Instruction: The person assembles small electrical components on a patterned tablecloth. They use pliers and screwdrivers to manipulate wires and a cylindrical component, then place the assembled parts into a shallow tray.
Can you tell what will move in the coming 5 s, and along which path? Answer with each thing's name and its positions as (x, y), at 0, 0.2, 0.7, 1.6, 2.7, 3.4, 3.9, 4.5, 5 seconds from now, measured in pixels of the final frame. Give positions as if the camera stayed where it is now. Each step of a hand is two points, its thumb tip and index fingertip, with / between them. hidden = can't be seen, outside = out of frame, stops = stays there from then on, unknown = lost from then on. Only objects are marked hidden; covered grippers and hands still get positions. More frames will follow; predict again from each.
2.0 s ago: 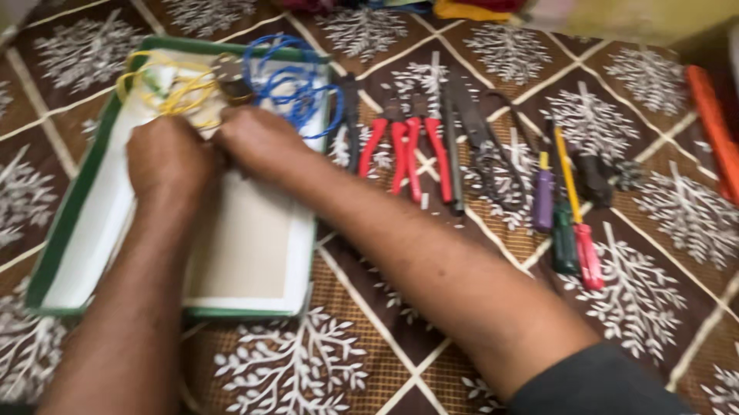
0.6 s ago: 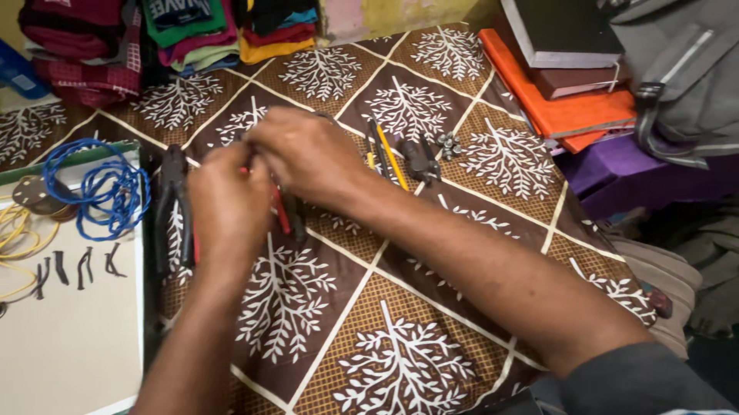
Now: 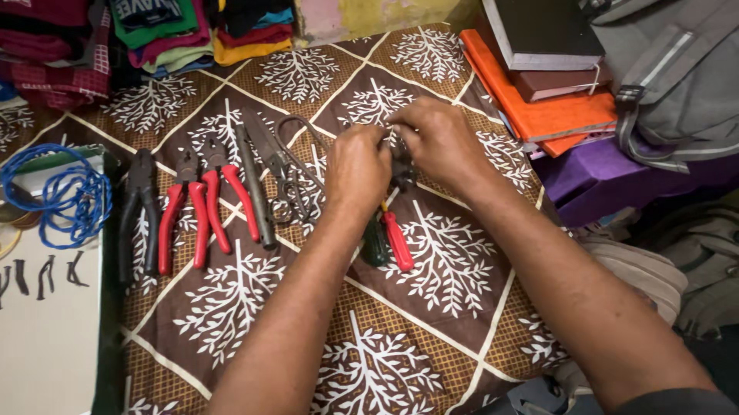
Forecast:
chunky black plastic component: (402, 171) (403, 170) (398, 163) (369, 155) (28, 249) outside outside (7, 255) (7, 259)
left hand: (385, 144)/(382, 137) (385, 155)/(386, 150) (378, 165)/(390, 148) (364, 169)/(356, 152) (23, 267)/(12, 239) outside outside outside outside
right hand: (399, 130)/(391, 119) (403, 156)/(402, 147) (396, 184)/(405, 159) (374, 143)/(376, 155) outside/(5, 220) outside outside outside (10, 246)/outside

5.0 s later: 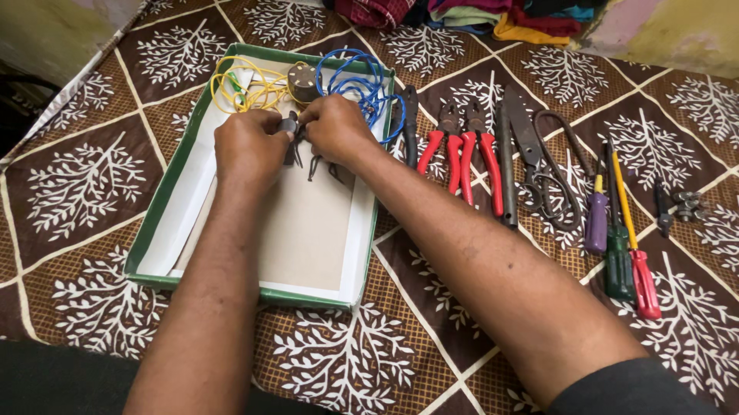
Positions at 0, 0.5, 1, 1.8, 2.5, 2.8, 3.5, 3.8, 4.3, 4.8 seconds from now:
slim black pointed component: (662, 209) (662, 209) (662, 209) (673, 204) (683, 201) (656, 181) (580, 126) (431, 104) (316, 140) (318, 141)
left hand: (288, 133)/(277, 116) (289, 126)/(278, 112) (364, 97)/(356, 92) (660, 185)/(657, 177) (683, 222)/(670, 218) (677, 223)/(674, 217) (570, 139)/(569, 129) (431, 128)/(429, 118) (308, 150)/(308, 138) (314, 156)/(313, 145)
right hand: (311, 127)/(301, 122) (319, 127)/(308, 115) (404, 110)/(395, 93) (672, 172)/(666, 160) (681, 210)/(691, 199) (675, 205)/(699, 179) (578, 135)/(581, 104) (438, 117)/(440, 83) (319, 141)/(317, 112) (322, 142)/(322, 116)

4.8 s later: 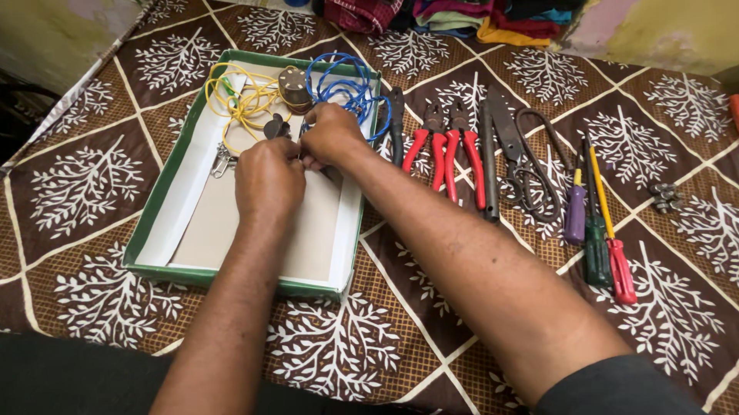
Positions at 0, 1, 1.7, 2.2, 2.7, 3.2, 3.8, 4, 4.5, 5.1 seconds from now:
slim black pointed component: (303, 143) hidden (307, 161) stops
small metal nut: hidden hidden hidden hidden hidden (701, 199) (691, 186) (695, 178) (702, 173) (686, 177)
left hand: (298, 157)/(296, 146) (338, 143)/(333, 136) (576, 172)/(575, 158) (664, 198)/(666, 190) (669, 202)/(683, 195) (680, 199)/(686, 190) (670, 181)/(665, 178) (667, 171)/(664, 166) (674, 167)/(668, 166) (656, 170)/(652, 166)
right hand: (307, 144)/(307, 120) (348, 121)/(342, 106) (584, 162)/(581, 147) (692, 182)/(687, 171) (696, 202)/(682, 184) (686, 197)/(681, 187) (684, 192)/(686, 174) (688, 187)/(691, 169) (694, 179)/(698, 164) (675, 182)/(681, 166)

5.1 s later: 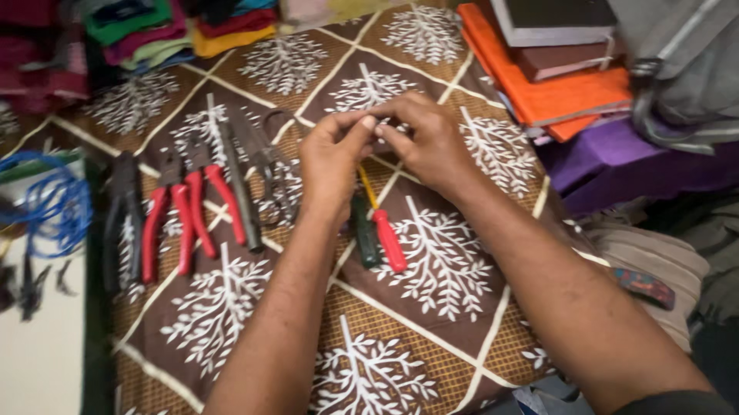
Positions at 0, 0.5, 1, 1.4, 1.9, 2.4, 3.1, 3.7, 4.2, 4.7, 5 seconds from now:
small metal nut: (378, 123) (235, 146) outside outside outside outside stops
small metal nut: hidden hidden hidden hidden hidden hidden hidden hidden (410, 130) (407, 122) (378, 112)
left hand: (369, 121)/(370, 117) (232, 147)/(235, 139) outside outside outside outside (18, 258)/(16, 252) (344, 140)/(339, 133) (406, 142)/(405, 135) (405, 135)/(405, 125) (381, 120)/(376, 109)
right hand: (381, 128)/(376, 111) (241, 157)/(212, 133) outside outside outside outside (34, 255)/(22, 247) (351, 133)/(345, 122) (415, 127)/(420, 118) (417, 116)/(414, 109) (395, 108)/(394, 98)

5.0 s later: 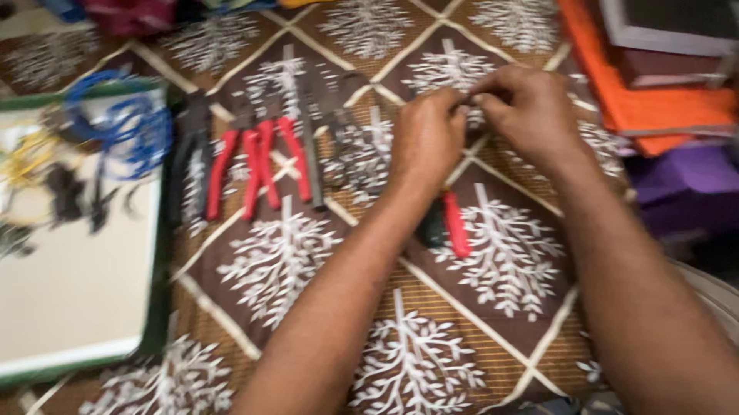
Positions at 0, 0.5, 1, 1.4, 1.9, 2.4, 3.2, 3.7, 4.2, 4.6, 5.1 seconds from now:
small metal nut: (470, 101) (285, 137) outside outside outside outside outside hidden hidden hidden hidden
left hand: (465, 110)/(462, 98) (301, 140)/(296, 130) outside (3, 264)/outside outside outside (102, 153)/(97, 141) (362, 129)/(363, 114) (477, 131)/(474, 130) (485, 134)/(489, 127) (488, 136)/(488, 119)
right hand: (480, 100)/(480, 90) (319, 132)/(310, 125) (35, 233)/(24, 231) (14, 240)/(7, 238) (15, 236)/(15, 232) (14, 235)/(2, 232) (112, 157)/(103, 143) (383, 134)/(372, 120) (496, 118)/(496, 109) (497, 128)/(495, 120) (498, 116)/(503, 113)

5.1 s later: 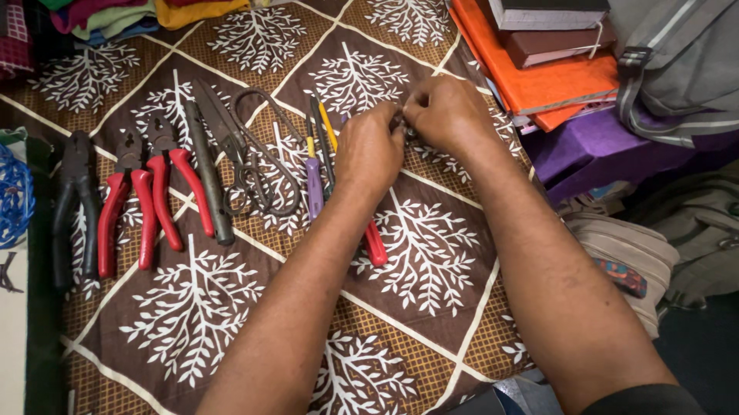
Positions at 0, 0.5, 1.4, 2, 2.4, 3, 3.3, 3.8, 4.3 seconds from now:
small metal nut: (400, 116) (362, 85) outside outside outside outside outside hidden hidden
left hand: (400, 130)/(398, 113) (357, 100)/(350, 88) outside outside outside outside (141, 192)/(134, 185) (349, 138)/(352, 123) (393, 136)/(403, 127)
right hand: (407, 108)/(412, 104) (369, 85)/(373, 75) outside outside outside outside (149, 186)/(136, 166) (361, 129)/(350, 112) (421, 114)/(405, 109)

